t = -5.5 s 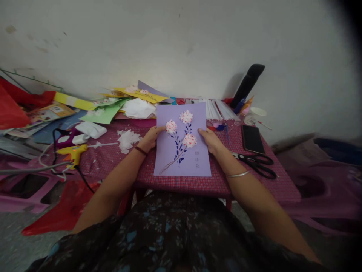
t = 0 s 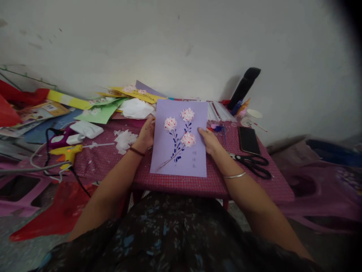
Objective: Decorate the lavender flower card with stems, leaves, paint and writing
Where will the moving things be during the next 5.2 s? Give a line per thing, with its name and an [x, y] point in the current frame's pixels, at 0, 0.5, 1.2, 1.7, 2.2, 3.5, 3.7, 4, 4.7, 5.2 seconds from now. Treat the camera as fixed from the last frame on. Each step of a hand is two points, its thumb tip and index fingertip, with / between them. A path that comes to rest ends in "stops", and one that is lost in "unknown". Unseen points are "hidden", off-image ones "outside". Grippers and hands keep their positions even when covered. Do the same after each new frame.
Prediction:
lavender flower card: [180, 137] [183, 127] [161, 105] [165, 111] [177, 123] [179, 132] stops
thin wooden stick: hidden hidden [209, 136] [206, 133] [218, 127] [197, 131] stops
left hand: [156, 116]/[165, 119] [168, 135]/[168, 134] [154, 120]/[154, 115] [157, 123]/[157, 121] [163, 132]/[164, 131] [167, 137]/[168, 137] stops
right hand: [196, 128]/[196, 129] [203, 122]/[201, 123] [220, 126]/[218, 128] [203, 131]/[208, 135] [214, 127]/[214, 129] [197, 130]/[194, 131] [194, 131]/[190, 131] [196, 131]/[192, 132] [193, 133]/[189, 133] [197, 130]/[194, 132]

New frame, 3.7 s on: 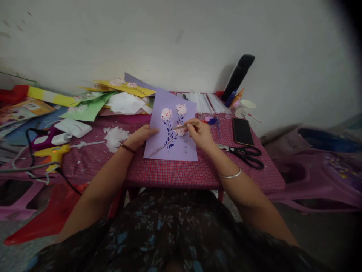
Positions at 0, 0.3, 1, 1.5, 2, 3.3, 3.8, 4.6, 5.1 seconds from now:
thin wooden stick: [187, 126] [188, 126] [187, 127] [189, 126] [192, 125] [203, 120] [200, 119] [197, 117] [197, 120]
right hand: [187, 125]/[183, 125] [188, 125]/[184, 125] [186, 126]/[182, 127] [189, 123]/[187, 126] [192, 121]/[191, 124] [204, 114]/[201, 118] [202, 114]/[199, 119] [198, 116]/[195, 118] [199, 115]/[195, 119]

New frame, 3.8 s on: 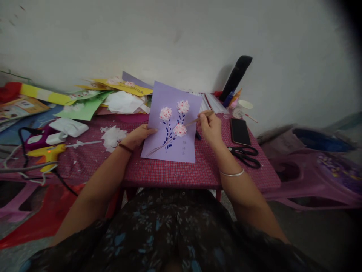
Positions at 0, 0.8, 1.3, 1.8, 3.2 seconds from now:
lavender flower card: [173, 124] [172, 124] [173, 127] [173, 127] [173, 131]
thin wooden stick: [199, 119] [195, 117] [196, 120] [193, 121] [192, 123]
right hand: [200, 114]/[198, 119] [196, 115]/[193, 117] [197, 115]/[194, 119] [195, 116]/[192, 120] [192, 118]/[190, 124]

